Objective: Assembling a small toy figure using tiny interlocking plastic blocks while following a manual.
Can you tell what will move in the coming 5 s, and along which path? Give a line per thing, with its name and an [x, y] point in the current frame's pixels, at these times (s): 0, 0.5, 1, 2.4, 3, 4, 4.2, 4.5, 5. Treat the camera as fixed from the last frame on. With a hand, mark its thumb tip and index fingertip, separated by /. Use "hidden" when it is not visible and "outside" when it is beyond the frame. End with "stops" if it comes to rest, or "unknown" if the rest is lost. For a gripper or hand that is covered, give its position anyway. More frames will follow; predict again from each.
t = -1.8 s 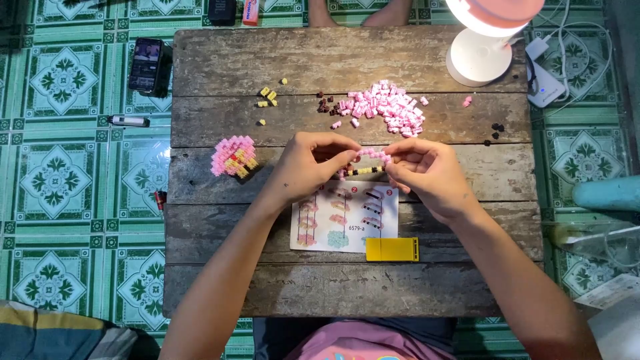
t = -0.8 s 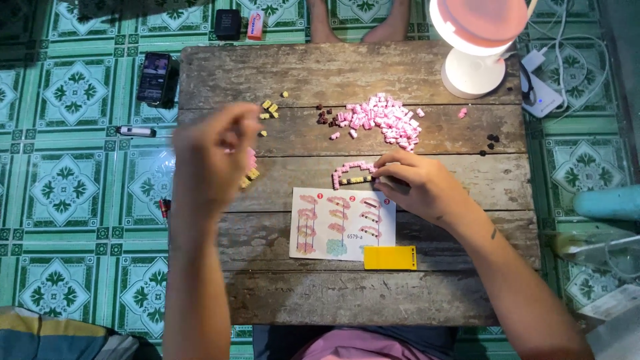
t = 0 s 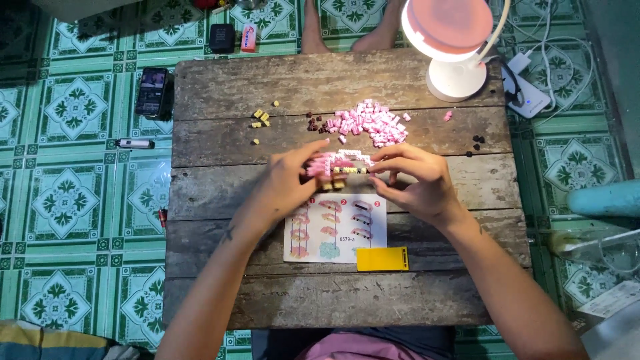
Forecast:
pink and yellow block figure: [326, 170] [342, 168] [340, 171] [346, 173] [346, 164] [356, 170] stops
pink block ring with yellow-black strip: [350, 163] [345, 163] [344, 166] [348, 165] [350, 167] [360, 174] stops
left hand: [323, 182]/[328, 146] [331, 187]/[334, 145] [326, 179]/[334, 154] [332, 169]/[337, 161] [352, 173]/[347, 160] [354, 179]/[356, 168] [354, 177]/[357, 167] [357, 183]/[357, 170] [360, 182]/[361, 175]
right hand: [371, 177]/[369, 171] [370, 173]/[366, 166] [371, 174]/[364, 167] [370, 174]/[369, 167] [366, 181]/[363, 156] [364, 169]/[364, 163] [366, 171]/[363, 164] [366, 174]/[365, 163] [363, 176]/[366, 170]

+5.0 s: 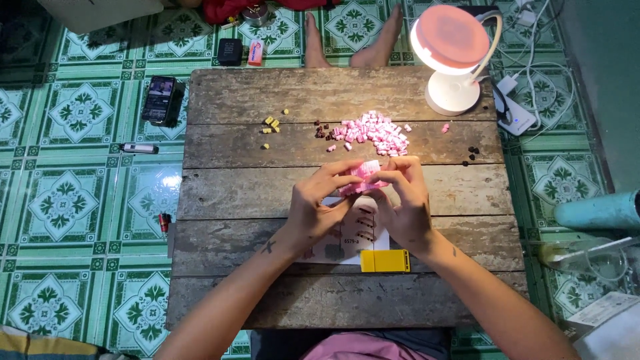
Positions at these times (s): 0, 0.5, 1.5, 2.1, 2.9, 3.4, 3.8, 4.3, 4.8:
pink and yellow block figure: [366, 177] [359, 174] [360, 181] [363, 182] [369, 178] [368, 174] [364, 176] [353, 160] [352, 175]
pink block ring with yellow-black strip: [366, 185] [362, 183] [361, 190] [365, 191] [369, 188] [370, 184] [365, 186] [354, 170] [351, 184]
left hand: [364, 189]/[366, 182] [364, 197]/[358, 154] [363, 200]/[359, 161] [360, 202]/[360, 162] [361, 191]/[354, 188] [361, 197]/[350, 186] [347, 199]/[346, 188] [353, 179]/[330, 157] [360, 191]/[357, 158]
right hand: [366, 184]/[369, 179] [372, 183]/[374, 168] [368, 190]/[362, 160] [368, 198]/[366, 162] [370, 190]/[380, 158] [370, 188]/[388, 171] [372, 185]/[382, 177] [376, 176]/[381, 163] [368, 184]/[370, 175]

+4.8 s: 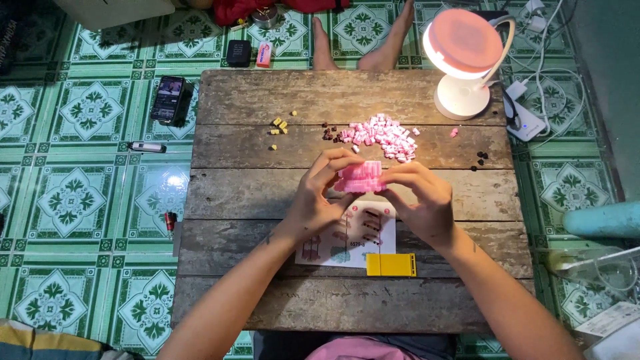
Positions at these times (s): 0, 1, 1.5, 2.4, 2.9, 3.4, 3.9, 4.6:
pink and yellow block figure: [361, 176] [360, 186] [354, 189] [358, 191] [360, 193] [338, 165] [313, 156] [259, 170]
pink block ring with yellow-black strip: [360, 185] [360, 186] [354, 181] [358, 179] [360, 184] [338, 163] [312, 155] [257, 170]
left hand: [369, 192]/[366, 159] [368, 203]/[363, 169] [361, 188]/[366, 165] [365, 212]/[366, 168] [367, 222]/[368, 170] [350, 195]/[345, 148] [315, 174]/[319, 138] [263, 186]/[259, 155]
right hand: [377, 185]/[379, 176] [377, 185]/[382, 173] [371, 193]/[373, 161] [373, 193]/[378, 170] [376, 195]/[378, 178] [388, 176]/[389, 157] [392, 223]/[386, 205] [389, 236]/[383, 212]

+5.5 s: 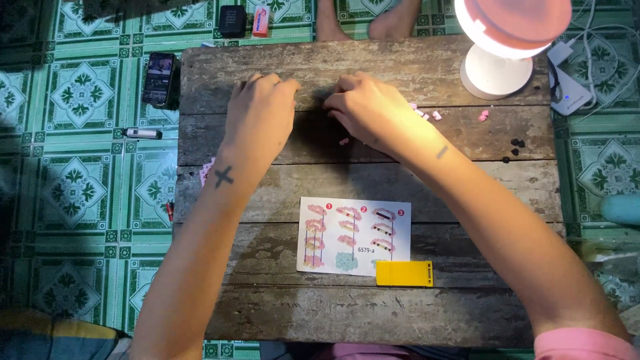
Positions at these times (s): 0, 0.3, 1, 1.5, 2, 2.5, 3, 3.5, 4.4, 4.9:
tiny dark brown block: hidden hidden [352, 170] hidden hidden hidden hidden hidden [337, 186] [339, 184]
left hand: [291, 100]/[296, 89] [279, 97]/[285, 100] [340, 182]/[347, 171] [334, 185]/[347, 177] [334, 190]/[340, 183] [332, 190]/[337, 184] [333, 190]/[338, 186] [334, 189]/[338, 185] [330, 190]/[337, 186] [333, 190]/[336, 180]
right hand: [337, 113]/[336, 110] [332, 104]/[328, 104] [364, 175]/[362, 168] [357, 185]/[356, 179] [360, 192]/[358, 188] [353, 193]/[352, 188] [351, 189]/[354, 186] [353, 188]/[353, 184] [437, 174]/[421, 164] [507, 173]/[499, 162]

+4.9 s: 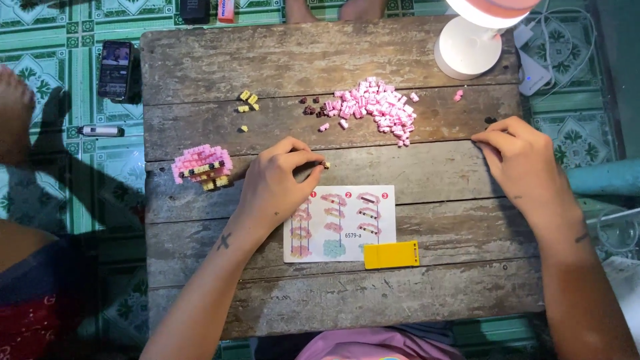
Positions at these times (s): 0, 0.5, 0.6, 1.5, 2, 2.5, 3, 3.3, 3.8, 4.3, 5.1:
small yellow block: [252, 99] [252, 99] [252, 99] [252, 99] [252, 99] [252, 99] [252, 99] [252, 99] [282, 112] [312, 124] [363, 175]
small yellow block: [244, 95] [244, 95] [244, 95] [244, 95] [244, 95] [244, 95] [244, 95] [244, 95] [278, 110] [313, 126] [375, 164]
right hand: [482, 146]/[474, 136] [435, 180]/[428, 171] [416, 196]/[411, 188] [340, 174]/[339, 172] [342, 173]/[342, 170] [343, 173]/[344, 168] [340, 176]/[342, 170] [325, 141]/[324, 134] [258, 108]/[256, 98] [305, 137]/[311, 127] [377, 172]/[370, 164]

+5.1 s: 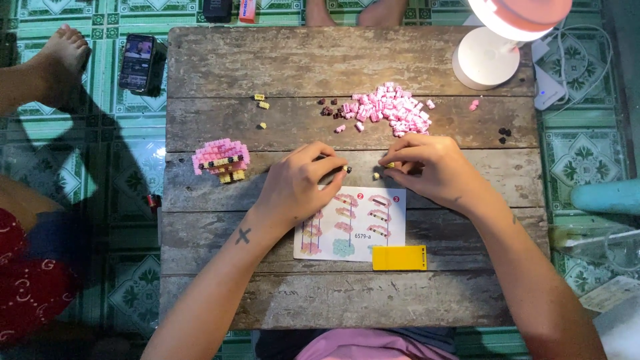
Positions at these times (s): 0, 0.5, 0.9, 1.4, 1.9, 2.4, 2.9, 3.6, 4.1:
small yellow block: [376, 176] [373, 175] [370, 174] [367, 173] [371, 174] [371, 173] [370, 174] [356, 173] [354, 173]
small yellow block: [389, 165] hidden hidden hidden hidden hidden hidden [360, 173] hidden
left hand: [339, 174]/[343, 166] [373, 181]/[376, 177] [368, 175]/[366, 179] [364, 175]/[365, 175] [367, 176]/[366, 179] [368, 175]/[367, 179] [342, 173]/[343, 170] [342, 176]/[345, 176] [342, 176]/[344, 178]
right hand: [390, 174]/[384, 165] [398, 175]/[391, 168] [394, 176]/[389, 169] [388, 178]/[385, 176] [382, 181]/[379, 176] [380, 185]/[375, 177] [381, 183]/[378, 176] [366, 180]/[364, 175] [364, 180]/[363, 176]

